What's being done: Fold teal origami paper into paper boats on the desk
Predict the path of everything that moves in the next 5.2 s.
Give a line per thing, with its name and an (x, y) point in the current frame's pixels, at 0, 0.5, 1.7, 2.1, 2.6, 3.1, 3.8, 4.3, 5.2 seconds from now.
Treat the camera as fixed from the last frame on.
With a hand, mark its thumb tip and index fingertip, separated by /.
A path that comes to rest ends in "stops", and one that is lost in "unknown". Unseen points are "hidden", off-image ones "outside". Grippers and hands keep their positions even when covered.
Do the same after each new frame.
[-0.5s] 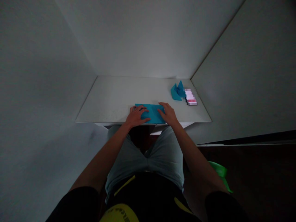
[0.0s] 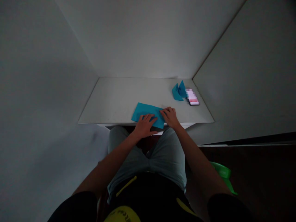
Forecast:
teal origami paper sheet / boat: (149, 115) (146, 108) (145, 111) (149, 113) (148, 114) (148, 115) (149, 115) (149, 118) (149, 121)
left hand: (157, 129)/(158, 119) (138, 105)/(136, 101) (138, 106)/(136, 103) (149, 124)/(149, 112) (147, 123)/(146, 115) (144, 116)/(145, 112) (145, 125)/(146, 115) (139, 118)/(139, 117) (135, 127)/(140, 118)
right hand: (161, 112)/(159, 111) (161, 109)/(158, 107) (152, 116)/(150, 111) (152, 116)/(151, 112) (153, 122)/(150, 113) (154, 113)/(151, 111) (153, 126)/(153, 113) (161, 117)/(160, 118) (161, 126)/(157, 117)

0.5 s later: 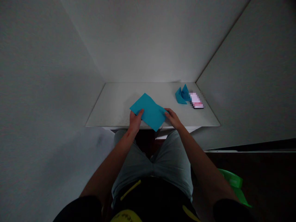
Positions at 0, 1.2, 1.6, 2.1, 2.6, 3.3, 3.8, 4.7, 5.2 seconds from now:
teal origami paper sheet / boat: (150, 112) (148, 114) (152, 116) (152, 117) (152, 118) (152, 118) (153, 121) (152, 124) (152, 124)
left hand: (142, 108)/(139, 105) (142, 109)/(139, 106) (153, 127)/(153, 116) (150, 126)/(150, 119) (148, 119)/(149, 115) (148, 128)/(150, 118) (142, 121)/(142, 120) (139, 130)/(143, 122) (142, 124)/(143, 121)
right hand: (164, 112)/(161, 110) (156, 119)/(153, 114) (155, 119)/(154, 115) (156, 125)/(154, 116) (157, 116)/(155, 114) (156, 129)/(156, 117) (164, 120)/(164, 121) (164, 129)/(160, 121) (163, 122)/(160, 121)

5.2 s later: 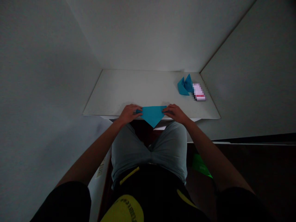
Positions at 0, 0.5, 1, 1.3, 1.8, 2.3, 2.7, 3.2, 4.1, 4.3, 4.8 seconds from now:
teal origami paper sheet / boat: (153, 115) (153, 113) (153, 113) (150, 112) (153, 113) (152, 103) (152, 105) (152, 110) (159, 106) (160, 103) (154, 102)
left hand: (142, 114)/(143, 111) (141, 114)/(139, 106) (140, 111)/(145, 109) (143, 119)/(147, 110) (144, 117)/(146, 111) (142, 105)/(140, 103) (143, 112)/(143, 110) (143, 115)/(143, 115) (152, 110)/(156, 104) (153, 107)/(157, 101) (148, 100)/(149, 95)
right hand: (164, 113)/(161, 112) (161, 111)/(161, 106) (164, 106)/(162, 106) (153, 116)/(149, 108) (157, 123)/(160, 107) (163, 106)/(163, 105) (161, 114)/(161, 109) (161, 117)/(161, 113) (162, 109)/(169, 100) (158, 106)/(161, 101) (159, 102)/(157, 96)

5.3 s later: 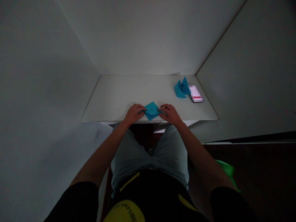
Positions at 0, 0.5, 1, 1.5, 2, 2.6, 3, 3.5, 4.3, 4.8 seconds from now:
teal origami paper sheet / boat: (152, 111) (152, 113) (153, 115) (154, 110) (152, 114) (153, 115) (150, 105) (150, 106) (150, 107) (155, 110)
left hand: (145, 112)/(147, 111) (146, 110)/(149, 105) (147, 116)/(152, 111) (148, 110)/(148, 112) (145, 115)/(151, 112) (151, 122)/(151, 114) (149, 103)/(148, 105) (147, 102)/(147, 100) (148, 103)/(147, 101) (157, 117)/(155, 106)
right hand: (159, 114)/(157, 111) (158, 111)/(154, 105) (157, 120)/(155, 111) (160, 111)/(159, 111) (160, 114)/(154, 112) (164, 117)/(164, 110) (157, 109)/(156, 105) (152, 110)/(151, 106) (153, 109)/(152, 106) (154, 109)/(154, 104)

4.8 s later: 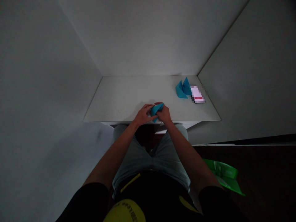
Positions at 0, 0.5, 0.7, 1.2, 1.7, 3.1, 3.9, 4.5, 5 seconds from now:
teal origami paper sheet / boat: (156, 110) (152, 108) (153, 107) (152, 111) (151, 103) (148, 105) (180, 98) (176, 95) (156, 99)
left hand: (157, 117)/(155, 106) (146, 105)/(149, 103) (149, 107)/(150, 106) (150, 105)/(150, 107) (136, 99)/(138, 102) (136, 99)/(137, 105) (140, 100)/(142, 103) (143, 103)/(143, 105) (147, 107)/(145, 104)
right hand: (154, 110)/(155, 105) (157, 106)/(155, 104) (158, 105)/(156, 105) (154, 106)/(154, 109) (163, 101)/(164, 104) (157, 106)/(158, 101) (187, 105)/(186, 100) (174, 100)/(176, 98) (160, 103)/(158, 100)

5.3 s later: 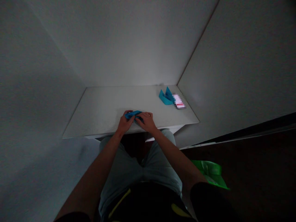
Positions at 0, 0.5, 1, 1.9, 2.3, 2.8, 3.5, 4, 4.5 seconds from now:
teal origami paper sheet / boat: (134, 115) (136, 117) (136, 115) (135, 121) (136, 117) (137, 117) (156, 127) (167, 148) (165, 148)
left hand: (135, 116)/(132, 114) (133, 113)/(132, 117) (133, 112)/(131, 110) (131, 112)/(133, 115) (133, 112)/(134, 116) (138, 115)/(137, 111) (153, 114)/(156, 122) (165, 147)/(164, 137) (159, 147)/(164, 139)
right hand: (137, 119)/(135, 117) (137, 118)/(139, 114) (140, 115)/(139, 113) (138, 120)/(140, 119) (134, 116)/(136, 111) (136, 113)/(137, 114) (164, 120)/(165, 118) (175, 136)/(170, 136) (172, 132)/(168, 133)

